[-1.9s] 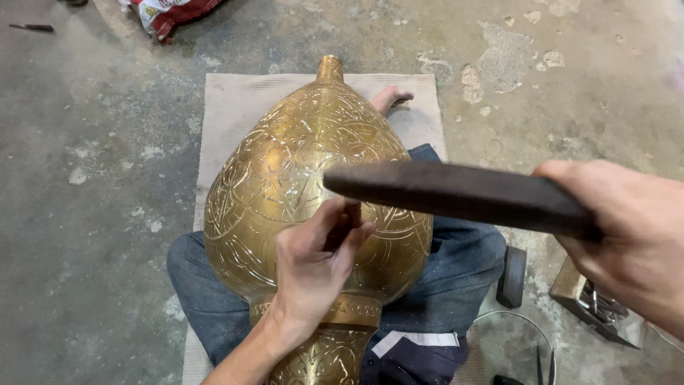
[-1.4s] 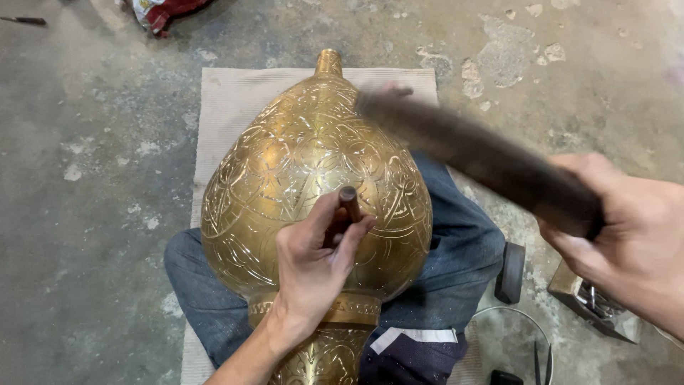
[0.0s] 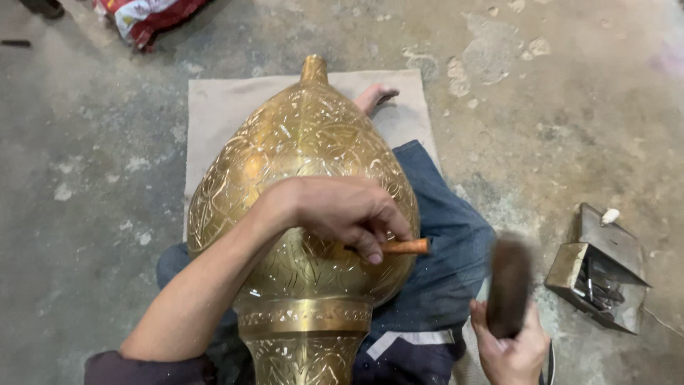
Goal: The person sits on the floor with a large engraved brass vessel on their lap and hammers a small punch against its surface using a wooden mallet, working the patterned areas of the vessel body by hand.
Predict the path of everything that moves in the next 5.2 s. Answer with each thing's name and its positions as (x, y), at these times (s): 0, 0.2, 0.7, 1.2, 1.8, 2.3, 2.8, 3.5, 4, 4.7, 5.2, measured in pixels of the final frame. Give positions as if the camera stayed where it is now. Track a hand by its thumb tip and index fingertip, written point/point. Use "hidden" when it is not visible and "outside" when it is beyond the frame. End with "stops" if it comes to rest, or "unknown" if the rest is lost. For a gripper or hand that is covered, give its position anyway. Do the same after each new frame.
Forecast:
small orange-handled punch: (393, 247) (393, 230) (394, 219) (394, 223) (339, 218) (372, 215) (385, 226) (376, 212) (386, 221) (375, 215) (338, 229)
dark wooden stick mallet: (509, 294) (475, 282) (522, 265) (470, 253) (478, 220) (515, 206) (491, 238) (464, 242) (484, 228) (529, 180) (467, 216)
left hand: (378, 267)/(399, 255) (392, 255)/(419, 235) (388, 241)/(423, 204) (383, 242)/(404, 225) (352, 224)/(344, 200) (374, 235)/(379, 202) (386, 244)/(396, 227) (377, 233)/(391, 196) (382, 240)/(398, 216) (374, 238)/(380, 216) (347, 232)/(350, 231)
right hand: (475, 303)/(503, 292) (467, 312)/(486, 287) (471, 287)/(487, 270) (474, 293)/(488, 266) (520, 234)/(511, 214) (526, 255)/(536, 220) (534, 276)/(536, 241) (494, 280)/(493, 240) (523, 262)/(531, 226) (526, 242)/(546, 207) (570, 241)/(532, 181)

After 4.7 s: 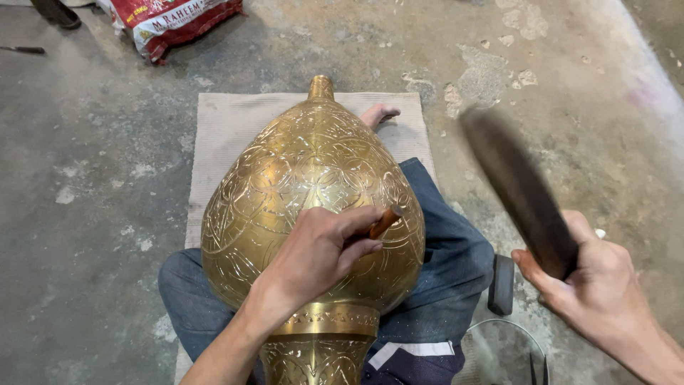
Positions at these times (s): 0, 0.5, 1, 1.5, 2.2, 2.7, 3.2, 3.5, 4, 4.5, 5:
small orange-handled punch: (381, 226) (343, 239) hidden hidden (376, 226) (382, 232) (376, 235) (371, 234) (359, 242) (347, 246) (354, 239)
dark wooden stick mallet: (524, 198) (467, 229) (443, 259) (433, 265) (472, 251) (483, 248) (506, 227) (508, 215) (474, 233) (472, 239) (500, 195)
left hand: (379, 248)/(385, 227) (351, 242)/(355, 241) (340, 259)/(348, 257) (342, 272)/(346, 249) (378, 244)/(390, 219) (380, 252)/(392, 231) (379, 256)/(394, 235) (373, 254)/(385, 224) (362, 251)/(368, 226) (359, 254)/(351, 237) (362, 252)/(356, 222)
right hand: (522, 257)/(540, 224) (565, 254)/(529, 196) (551, 264)/(515, 209) (546, 281)/(517, 218) (517, 275)/(506, 251) (527, 278)/(528, 255) (529, 266)/(535, 226) (534, 266)/(537, 216) (549, 253)/(535, 215) (560, 265)/(531, 215) (529, 252)/(526, 203)

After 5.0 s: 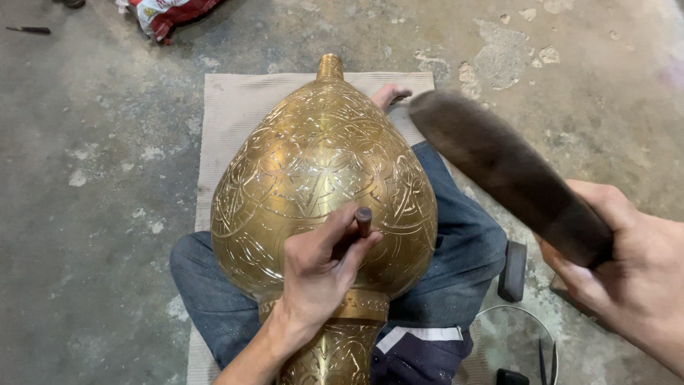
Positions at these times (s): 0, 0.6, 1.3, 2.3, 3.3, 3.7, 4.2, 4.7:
small orange-handled punch: (363, 225) (394, 223) (407, 254) (411, 261) (386, 218) (387, 224) (397, 231) (386, 232)
dark wooden stick mallet: (516, 180) (524, 239) (511, 299) (565, 340) (500, 229) (479, 239) (532, 240) (496, 230)
left hand: (371, 238)/(365, 207) (395, 241)/(411, 214) (397, 266)/(426, 256) (396, 271)/(397, 267) (385, 239)/(396, 215) (384, 248)/(400, 223) (390, 243)/(407, 231) (390, 246)/(399, 237)
right hand: (545, 239)/(543, 188) (541, 271)/(560, 236) (483, 322)/(517, 289) (482, 317)/(510, 309) (545, 258)/(539, 229) (519, 273)/(515, 237) (525, 271)/(543, 241) (547, 251)/(551, 224)

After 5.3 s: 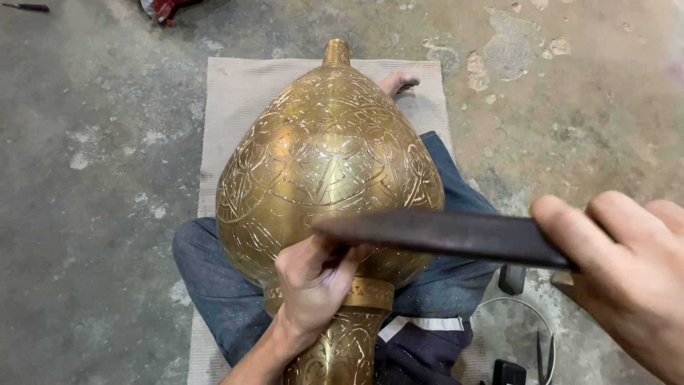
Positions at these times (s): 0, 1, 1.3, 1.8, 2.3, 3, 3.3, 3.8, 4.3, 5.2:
small orange-handled punch: (340, 251) (368, 227) (394, 222) (407, 234) (417, 255) (408, 220) (407, 220) (374, 221) (347, 248) (408, 240)
dark wooden stick mallet: (460, 236) (484, 224) (562, 229) (595, 284) (526, 293) (512, 231) (591, 216) (508, 238) (481, 241) (521, 275)
left hand: (357, 244)/(353, 240) (379, 232)/(378, 231) (395, 241)/(406, 230) (397, 253)/(413, 239) (410, 267)/(409, 261) (403, 234)/(424, 214) (407, 235)/(426, 216) (376, 231)/(388, 209) (369, 244)/(373, 226) (405, 244)/(433, 233)
right hand: (572, 261)/(545, 204) (567, 249)/(554, 206) (557, 258)/(582, 223) (521, 306)/(540, 291) (481, 304)/(497, 304) (535, 267)/(548, 240) (523, 274)/(540, 255) (518, 281)/(533, 238) (541, 274)/(545, 223) (515, 295)/(540, 272)

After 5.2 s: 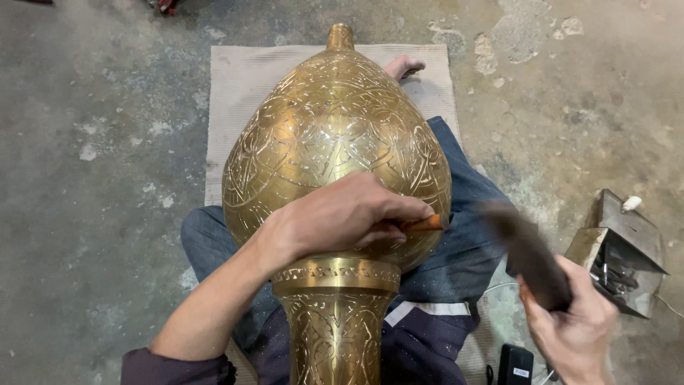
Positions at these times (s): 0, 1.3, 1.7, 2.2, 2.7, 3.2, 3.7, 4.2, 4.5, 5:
small orange-handled punch: (414, 225) (409, 237) (410, 239) (387, 214) (315, 160) (286, 155) (307, 158) (267, 163) (279, 165) (203, 133)
dark wooden stick mallet: (529, 260) (558, 274) (592, 292) (530, 264) (458, 279) (461, 269) (440, 281) (440, 282) (444, 276) (441, 294)
left hand: (410, 229)/(439, 217) (406, 235)/(429, 233) (407, 249)/(422, 240) (390, 226)/(398, 224) (331, 172)/(329, 156) (308, 173)/(299, 148) (328, 173)/(322, 152) (288, 172)/(279, 153) (301, 175)/(291, 158) (216, 133)/(221, 129)
right hand: (522, 281)/(548, 257) (511, 284)/(535, 276) (521, 284)/(537, 279) (508, 287)/(537, 266) (431, 300)/(444, 285) (433, 275)/(444, 265) (412, 281)/(423, 268) (412, 280)/(421, 269) (417, 280)/(425, 272) (426, 314)/(453, 281)

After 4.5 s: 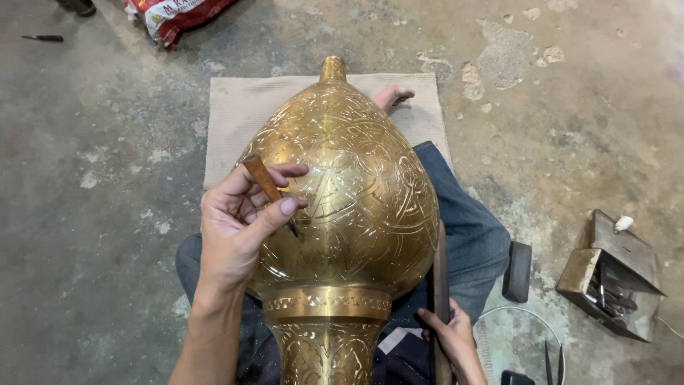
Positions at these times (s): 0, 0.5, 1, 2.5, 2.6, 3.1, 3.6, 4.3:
small orange-handled punch: (271, 192) (200, 161) (211, 174) (242, 191) (289, 193) (374, 192) (377, 189) (401, 227)
dark wooden stick mallet: (440, 299) (438, 317) (421, 343) (409, 307) (420, 309) (477, 251) (552, 180) (477, 258)
left hand: (293, 202)/(283, 185) (213, 161)/(218, 158) (220, 148)/(227, 159) (259, 197)/(260, 178) (305, 203)/(304, 180) (379, 207)/(389, 166) (382, 209)/(398, 169) (392, 245)/(430, 225)
right hand: (415, 303)/(422, 294) (425, 339)/(451, 304) (429, 189)/(390, 187) (393, 316)/(407, 290) (404, 317)/(417, 291) (455, 292)/(464, 279) (487, 241)/(502, 235) (475, 284)/(500, 274)

